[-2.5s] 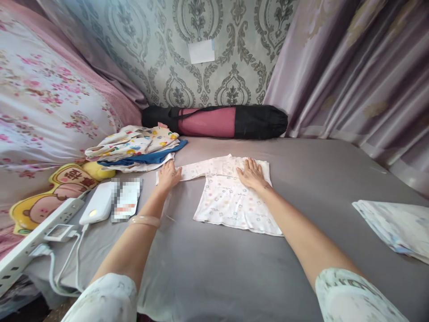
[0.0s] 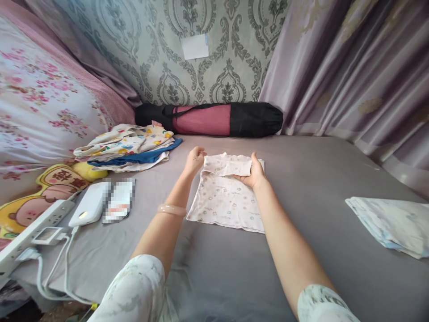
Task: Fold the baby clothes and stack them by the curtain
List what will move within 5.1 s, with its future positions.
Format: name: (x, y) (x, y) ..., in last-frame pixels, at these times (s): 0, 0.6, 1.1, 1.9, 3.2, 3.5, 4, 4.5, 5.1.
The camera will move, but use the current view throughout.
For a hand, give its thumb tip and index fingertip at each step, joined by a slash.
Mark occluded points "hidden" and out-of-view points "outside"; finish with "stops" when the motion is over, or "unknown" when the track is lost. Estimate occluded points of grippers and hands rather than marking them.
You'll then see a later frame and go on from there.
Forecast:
left hand: (203, 153)/(207, 151) (209, 168)/(211, 161) (215, 162)/(216, 156) (227, 167)/(221, 158) (231, 165)/(229, 156) (230, 166)/(227, 156) (228, 168)/(226, 158) (227, 170)/(226, 159) (231, 180)/(232, 169)
right hand: (247, 155)/(236, 156) (247, 167)/(244, 156) (246, 168)/(245, 156) (233, 169)/(235, 160) (239, 165)/(239, 157) (238, 167)/(238, 158) (243, 167)/(243, 157) (244, 169)/(243, 159) (238, 179)/(233, 169)

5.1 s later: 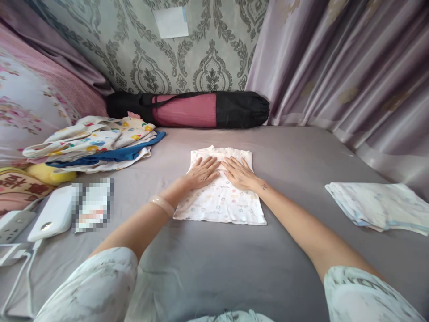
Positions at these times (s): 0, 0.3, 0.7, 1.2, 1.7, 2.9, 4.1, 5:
white patterned long-sleeve baby shirt: (221, 185) (221, 185) (221, 185) (220, 181) (220, 185) (222, 189) (223, 174) (220, 177)
left hand: (219, 174)/(220, 162) (213, 191)/(216, 177) (207, 225)/(214, 213) (211, 211)/(209, 211) (191, 212)/(202, 209) (186, 193)/(186, 191) (193, 163)/(193, 162) (188, 178)/(183, 175)
right hand: (226, 173)/(221, 162) (232, 192)/(227, 177) (245, 229)/(233, 214) (223, 222)/(229, 214) (260, 216)/(246, 213) (266, 197)/(258, 197) (255, 164)/(256, 164) (257, 177)/(259, 178)

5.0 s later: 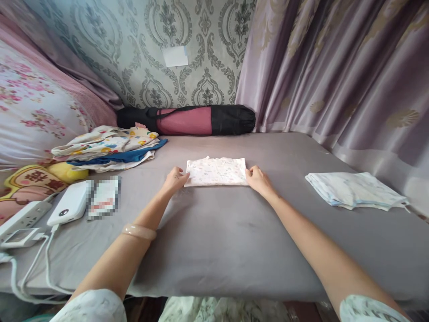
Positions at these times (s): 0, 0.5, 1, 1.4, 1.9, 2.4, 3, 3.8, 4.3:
left hand: (188, 173)/(183, 172) (190, 173)/(186, 167) (214, 170)/(212, 162) (215, 171)/(213, 163) (217, 172)/(215, 163) (210, 169)/(206, 163) (200, 169)/(197, 163) (193, 165)/(195, 162) (187, 161)/(192, 161)
right hand: (247, 171)/(249, 172) (248, 170)/(247, 170) (217, 171)/(214, 163) (217, 172)/(214, 164) (220, 171)/(216, 163) (223, 169)/(227, 160) (232, 167)/(237, 160) (220, 168)/(222, 160) (208, 169)/(211, 161)

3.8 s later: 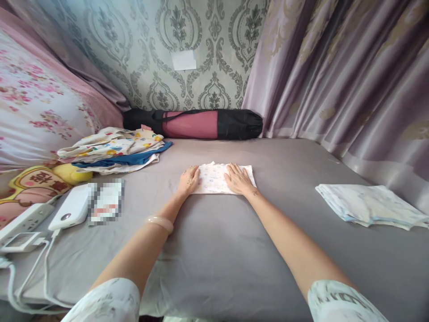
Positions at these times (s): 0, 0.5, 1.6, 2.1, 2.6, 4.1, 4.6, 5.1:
left hand: (198, 171)/(200, 168) (193, 167)/(197, 166) (184, 165)/(191, 164) (183, 165)/(191, 164) (183, 165)/(190, 164) (213, 182)/(207, 170) (208, 177)/(204, 169) (209, 179)/(206, 170)
right hand: (225, 175)/(228, 167) (213, 175)/(217, 167) (203, 171)/(209, 164) (196, 173)/(201, 166) (189, 178)/(192, 168) (222, 175)/(227, 166) (232, 173)/(236, 165) (237, 175)/(243, 168)

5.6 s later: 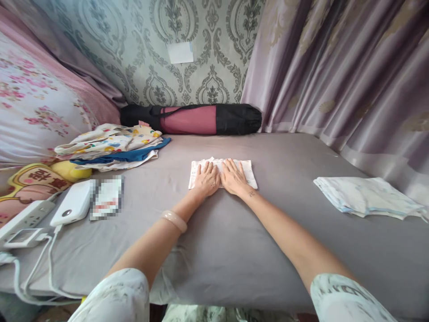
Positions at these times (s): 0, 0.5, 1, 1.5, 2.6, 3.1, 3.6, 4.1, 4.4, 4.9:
white patterned long-sleeve baby shirt: (221, 174) (221, 174) (221, 174) (221, 174) (222, 175) (222, 173) (224, 162) (226, 171) (224, 178) (223, 178)
left hand: (218, 174)/(216, 166) (220, 173)/(218, 168) (222, 171)/(220, 165) (217, 168)/(215, 160) (201, 163)/(201, 162) (202, 164)/(200, 163) (201, 150)/(201, 149) (193, 170)/(200, 170) (188, 186)/(201, 184) (222, 175)/(221, 166)
right hand: (224, 172)/(224, 163) (223, 172)/(222, 165) (225, 171)/(224, 163) (228, 169)/(231, 160) (245, 162)/(243, 166) (245, 165)/(243, 164) (251, 154)/(250, 151) (261, 174)/(249, 174) (264, 189)/(247, 187) (224, 175)/(223, 165)

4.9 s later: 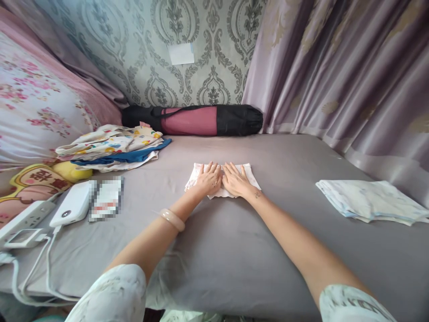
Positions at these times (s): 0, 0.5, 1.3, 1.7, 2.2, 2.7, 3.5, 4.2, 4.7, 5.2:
left hand: (221, 176)/(221, 167) (221, 176)/(221, 169) (221, 173)/(222, 166) (222, 175)/(222, 168) (212, 172)/(208, 166) (203, 178)/(202, 169) (195, 176)/(198, 168) (186, 171)/(191, 165) (187, 172)/(191, 165) (186, 167)/(190, 165)
right hand: (224, 177)/(223, 167) (224, 178)/(222, 168) (228, 174)/(227, 165) (228, 174)/(228, 166) (236, 172)/(240, 165) (242, 176)/(244, 168) (218, 177)/(222, 168) (206, 177)/(210, 168) (197, 178)/(201, 168) (190, 173)/(192, 165)

